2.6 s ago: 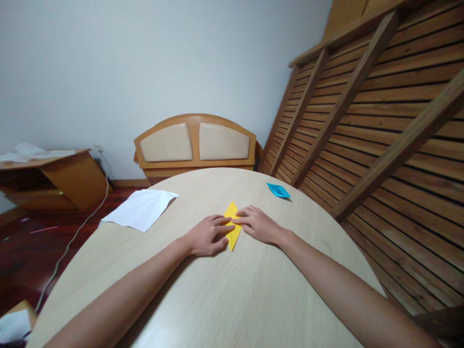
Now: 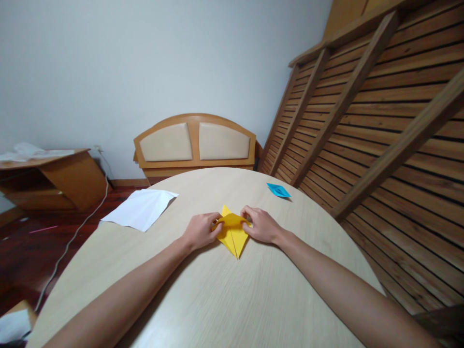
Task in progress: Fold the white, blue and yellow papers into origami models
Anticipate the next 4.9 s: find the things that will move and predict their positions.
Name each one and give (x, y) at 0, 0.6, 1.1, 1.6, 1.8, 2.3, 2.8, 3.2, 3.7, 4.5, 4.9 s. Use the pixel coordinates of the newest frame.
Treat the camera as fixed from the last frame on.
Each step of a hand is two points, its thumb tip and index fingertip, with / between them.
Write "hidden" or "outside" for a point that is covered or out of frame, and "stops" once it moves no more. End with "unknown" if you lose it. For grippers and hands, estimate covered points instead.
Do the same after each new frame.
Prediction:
yellow origami paper: (233, 230) (231, 230) (233, 231) (234, 231) (234, 232) (235, 237) (234, 237) (231, 234) (229, 228) (229, 221) (227, 218)
left hand: (222, 224)/(220, 226) (220, 220)/(218, 221) (224, 218)/(223, 222) (221, 220)/(223, 221) (222, 221)/(223, 222) (225, 222)/(226, 222) (222, 224)/(223, 222) (221, 224)/(222, 220) (224, 227)/(231, 223) (224, 229)/(230, 216) (224, 228)/(224, 214)
right hand: (244, 223)/(242, 220) (239, 219)/(240, 218) (238, 220)/(240, 220) (242, 213)/(238, 216) (240, 215)/(234, 217) (236, 219)/(231, 217) (235, 226)/(225, 218) (233, 231)/(228, 228) (232, 229)/(222, 227) (236, 228)/(226, 227) (239, 224)/(230, 222)

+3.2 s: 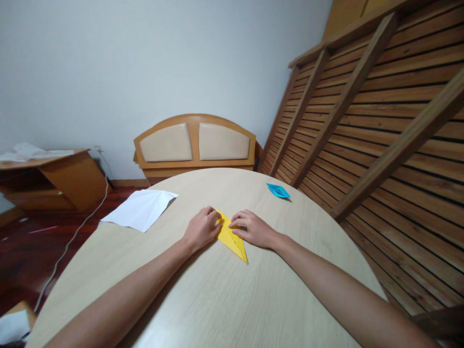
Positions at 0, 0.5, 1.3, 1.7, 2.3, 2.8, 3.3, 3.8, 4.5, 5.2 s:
yellow origami paper: (231, 235) (228, 228) (229, 221) (227, 218) (225, 221) (225, 220) (225, 218) (227, 218) (225, 213) (225, 220)
left hand: (221, 224)/(222, 220) (224, 228)/(231, 223) (224, 229)/(230, 217) (224, 229)/(224, 215) (221, 225)/(218, 212) (223, 227)/(225, 211) (223, 227)/(225, 213) (222, 224)/(227, 213) (222, 225)/(227, 215) (221, 226)/(225, 220)
right hand: (233, 231)/(228, 229) (231, 230)/(222, 227) (236, 229)/(226, 228) (239, 225)/(230, 222) (224, 238)/(228, 213) (223, 230)/(220, 210) (227, 223)/(223, 223) (232, 218)/(228, 218) (227, 232)/(223, 215) (234, 230)/(222, 225)

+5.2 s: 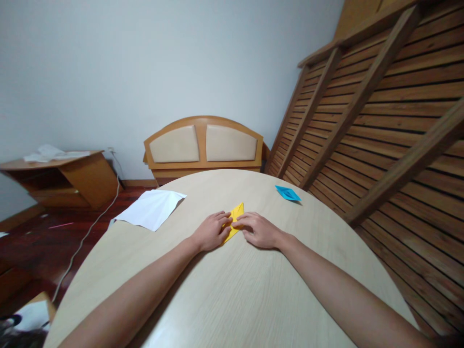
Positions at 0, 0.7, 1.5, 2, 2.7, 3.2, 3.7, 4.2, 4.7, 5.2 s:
right hand: (244, 232)/(231, 227) (242, 233)/(232, 224) (241, 225)/(239, 226) (242, 222)/(238, 220) (235, 242)/(233, 214) (239, 237)/(232, 216) (246, 226)/(237, 220) (246, 225)/(239, 223) (246, 219)/(242, 221) (246, 220)/(241, 221)

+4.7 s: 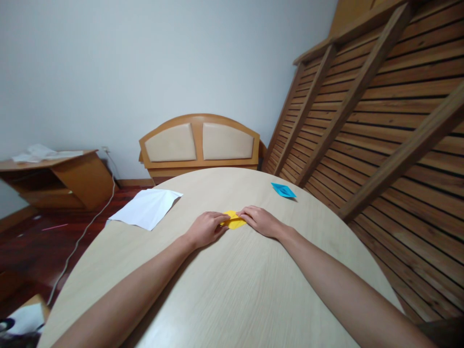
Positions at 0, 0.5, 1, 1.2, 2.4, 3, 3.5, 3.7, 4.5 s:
yellow origami paper: (233, 220) (233, 220) (231, 219) (231, 219) (231, 221) (228, 206) (232, 211) (231, 211) (232, 229)
left hand: (228, 227)/(232, 220) (225, 223)/(229, 220) (223, 221)/(227, 221) (224, 221)/(227, 222) (223, 220)/(224, 223) (219, 208)/(221, 210) (229, 216)/(227, 221) (228, 213)/(228, 216) (229, 222)/(233, 223)
right hand: (241, 216)/(237, 218) (241, 217)/(236, 218) (239, 223)/(235, 220) (238, 221)/(234, 220) (235, 218)/(234, 218) (239, 211)/(237, 200) (236, 209)/(233, 206) (235, 209)/(234, 205) (233, 218)/(233, 218)

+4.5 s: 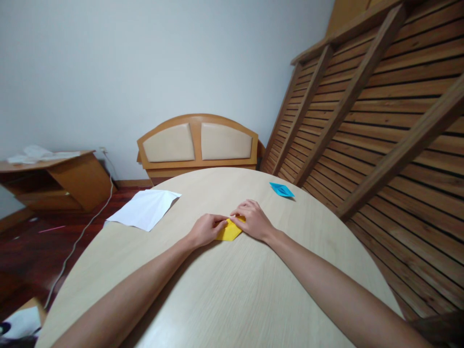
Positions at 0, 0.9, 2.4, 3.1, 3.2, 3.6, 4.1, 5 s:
yellow origami paper: (231, 229) (230, 222) (230, 216) (232, 216) (233, 216) (228, 214) (226, 214) (230, 220)
left hand: (228, 222)/(231, 223) (228, 228)/(232, 225) (224, 230)/(233, 220) (225, 231)/(233, 219) (225, 231)/(233, 219) (226, 232)/(234, 217) (218, 215)/(218, 214) (228, 228)/(232, 228)
right hand: (231, 218)/(231, 218) (235, 220)/(233, 221) (236, 226)/(231, 224) (239, 226)/(238, 226) (242, 222)/(243, 225) (233, 233)/(225, 214) (234, 230)/(229, 218) (235, 225)/(230, 219)

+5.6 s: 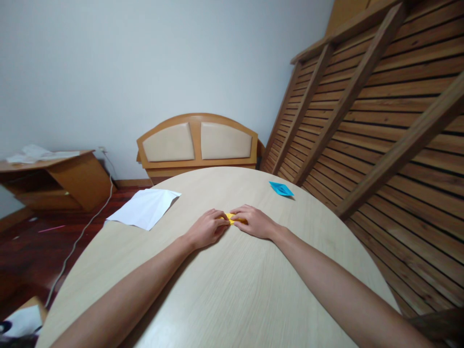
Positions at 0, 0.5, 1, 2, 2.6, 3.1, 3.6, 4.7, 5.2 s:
yellow origami paper: (230, 218) (229, 220) (229, 222) (230, 221) (230, 220) (224, 208) (226, 206) (225, 212) (226, 214)
left hand: (228, 226)/(233, 226) (227, 223)/(232, 222) (225, 221)/(226, 221) (221, 223)/(221, 223) (219, 219)/(222, 222) (216, 210)/(217, 210) (226, 208)/(222, 208) (228, 211)/(225, 208) (230, 213)/(226, 210)
right hand: (235, 223)/(229, 221) (234, 221)/(228, 222) (233, 220)/(229, 221) (237, 218)/(233, 218) (243, 217)/(237, 215) (243, 204)/(245, 205) (228, 214)/(228, 212) stops

